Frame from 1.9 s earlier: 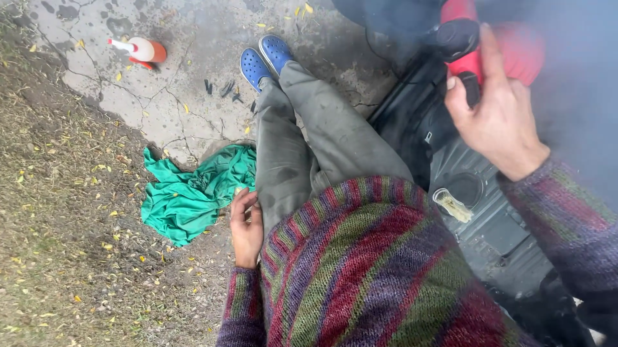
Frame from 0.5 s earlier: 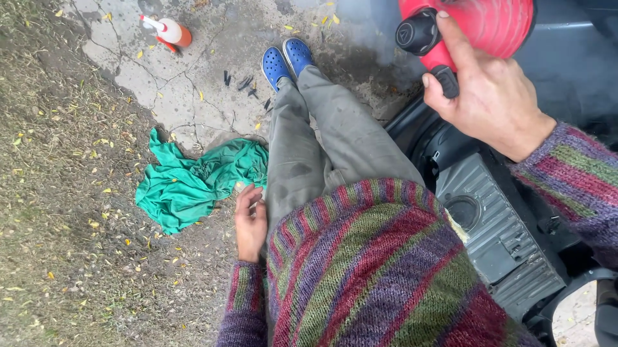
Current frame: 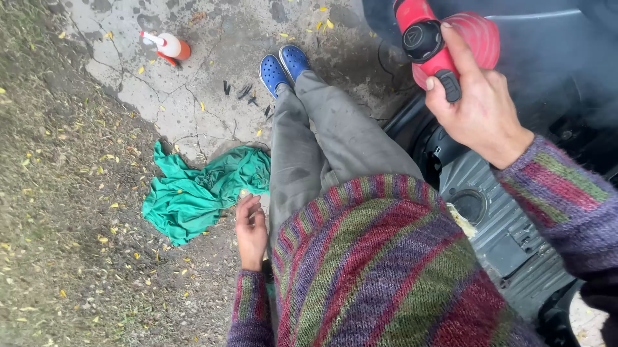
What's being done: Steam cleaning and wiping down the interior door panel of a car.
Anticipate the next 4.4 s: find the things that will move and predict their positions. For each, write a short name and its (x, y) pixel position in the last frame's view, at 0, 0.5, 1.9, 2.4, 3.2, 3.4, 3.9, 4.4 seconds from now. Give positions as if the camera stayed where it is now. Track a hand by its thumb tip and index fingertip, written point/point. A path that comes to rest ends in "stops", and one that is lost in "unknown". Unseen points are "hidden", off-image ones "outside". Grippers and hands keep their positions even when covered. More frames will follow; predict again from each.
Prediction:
red handheld steam cleaner: (442, 48) (408, 50) outside (481, 11) (510, 22) (502, 22) (499, 41) (359, 53)
left hand: (260, 213)/(258, 198) (410, 97)/(384, 52) outside outside outside/(494, 13) outside (516, 89)/(541, 50) (427, 92)/(440, 53)
right hand: (432, 83)/(451, 28) (444, 108)/(418, 59) (469, 152)/(485, 118) (469, 154)/(487, 119) (464, 156)/(483, 122) (462, 154)/(481, 120) (452, 112)/(430, 105) (372, 82)/(350, 81)

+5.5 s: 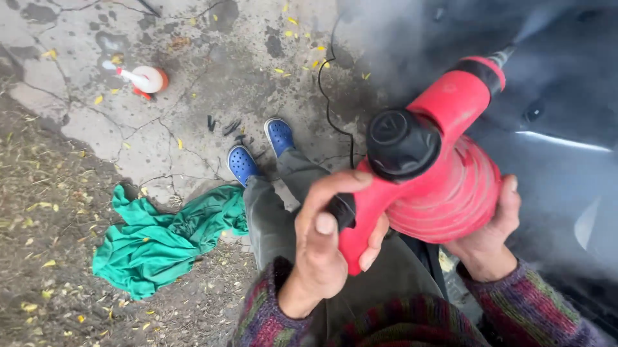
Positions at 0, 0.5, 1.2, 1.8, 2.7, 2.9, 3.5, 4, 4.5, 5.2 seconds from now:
red handheld steam cleaner: (425, 169) (395, 125) (363, 114) (345, 146) (478, 187) (452, 180) (453, 176) (456, 161) (450, 161) (445, 160)
left hand: (319, 219)/(361, 185) (307, 123)/(346, 99) (330, 97)/(343, 89) (354, 170)/(353, 147) (427, 157)/(414, 150) (443, 143)/(433, 147) (455, 146)/(444, 145) (459, 126)/(449, 129) (454, 127)/(447, 130) (447, 126)/(443, 131)
right hand: (509, 177)/(449, 150) (487, 153)/(443, 122) (401, 118)/(373, 119) (366, 179)/(359, 162) (491, 208)/(478, 189) (471, 212)/(459, 192) (460, 207)/(444, 192) (462, 194)/(445, 179) (453, 193)/(440, 176) (448, 193)/(438, 173)

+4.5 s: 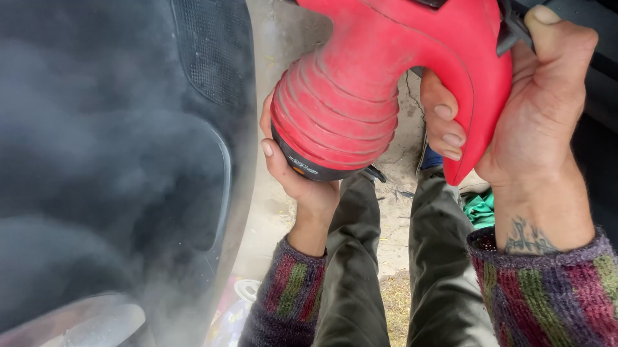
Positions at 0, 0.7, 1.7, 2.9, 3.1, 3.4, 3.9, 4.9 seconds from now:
red handheld steam cleaner: (372, 67) (374, 75) (375, 93) (383, 109) (385, 114) (383, 120) (387, 163) (378, 155)
left hand: (261, 138)/(284, 87) (270, 143)/(292, 90) (286, 158)/(290, 115) (293, 169)/(295, 124) (294, 182)/(294, 136) (293, 185)/(294, 137) (302, 224)/(304, 174) (286, 213)/(293, 161)
right hand: (549, 10)/(441, 64) (543, 37)/(428, 75) (498, 54)/(431, 101) (508, 77)/(445, 124) (515, 82)/(439, 113) (520, 83)/(449, 119) (533, 129)/(442, 150) (526, 128)/(441, 165)

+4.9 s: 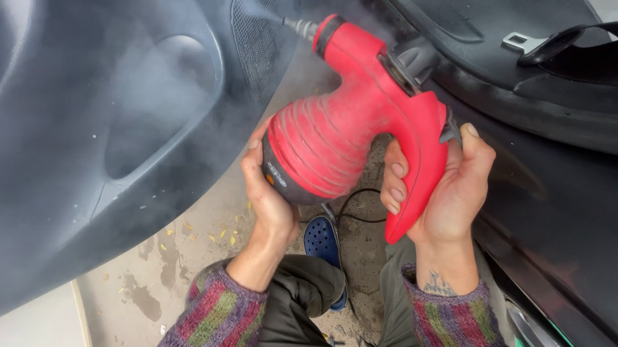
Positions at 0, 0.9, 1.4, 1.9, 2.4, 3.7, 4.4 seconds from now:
red handheld steam cleaner: (352, 118) (363, 123) (359, 137) (360, 125) (353, 136) (357, 144) (357, 141)
left hand: (250, 143)/(279, 114) (265, 152)/(292, 125) (264, 169)/(289, 138) (264, 152)/(290, 126) (260, 164)/(285, 139) (267, 175)/(289, 148) (266, 152)/(294, 132)
right hand: (478, 126)/(402, 146) (489, 132)/(412, 142) (483, 131)/(409, 149) (474, 126)/(409, 158) (462, 139)/(400, 161) (464, 142)/(399, 166) (462, 157)/(407, 185)

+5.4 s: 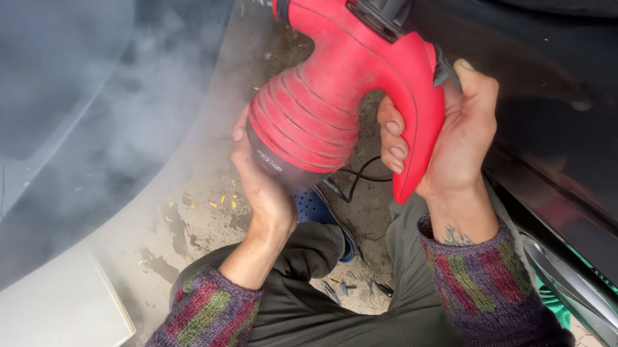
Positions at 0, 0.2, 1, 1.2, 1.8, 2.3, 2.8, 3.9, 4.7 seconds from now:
red handheld steam cleaner: (336, 85) (332, 90) (337, 80) (333, 92) (337, 93) (335, 91) (333, 95) (340, 75) (341, 63)
left hand: (234, 133)/(256, 98) (238, 146)/(258, 110) (233, 126)/(258, 93) (244, 149)/(263, 113) (244, 146)/(265, 111) (246, 143)/(267, 109) (248, 150)/(268, 117) (239, 123)/(263, 86) (215, 99)/(247, 63)
right hand: (472, 62)/(389, 88) (463, 59)/(389, 107) (472, 55)/(396, 97) (454, 59)/(383, 86) (458, 58)/(388, 85) (456, 57)/(385, 81) (446, 59)/(377, 81) (471, 54)/(401, 107) (463, 62)/(395, 90)

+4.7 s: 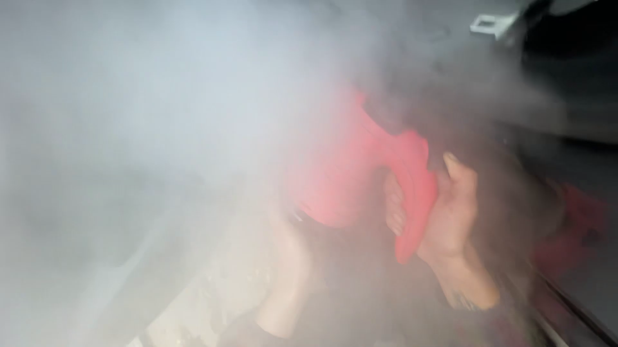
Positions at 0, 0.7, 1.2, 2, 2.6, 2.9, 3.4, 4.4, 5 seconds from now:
red handheld steam cleaner: (352, 164) (359, 160) (355, 164) (360, 165) (361, 160) (360, 150) (355, 144) (342, 132) (340, 122)
left hand: (256, 201)/(279, 168) (271, 231)/(283, 204) unknown
right hand: (453, 156)/(400, 180) (442, 150)/(396, 162) (437, 154)/(391, 160) (448, 160)/(401, 184) (459, 150)/(407, 179) (468, 157)/(407, 183) (449, 138)/(397, 166) (438, 119)/(390, 142) (444, 115)/(393, 143)

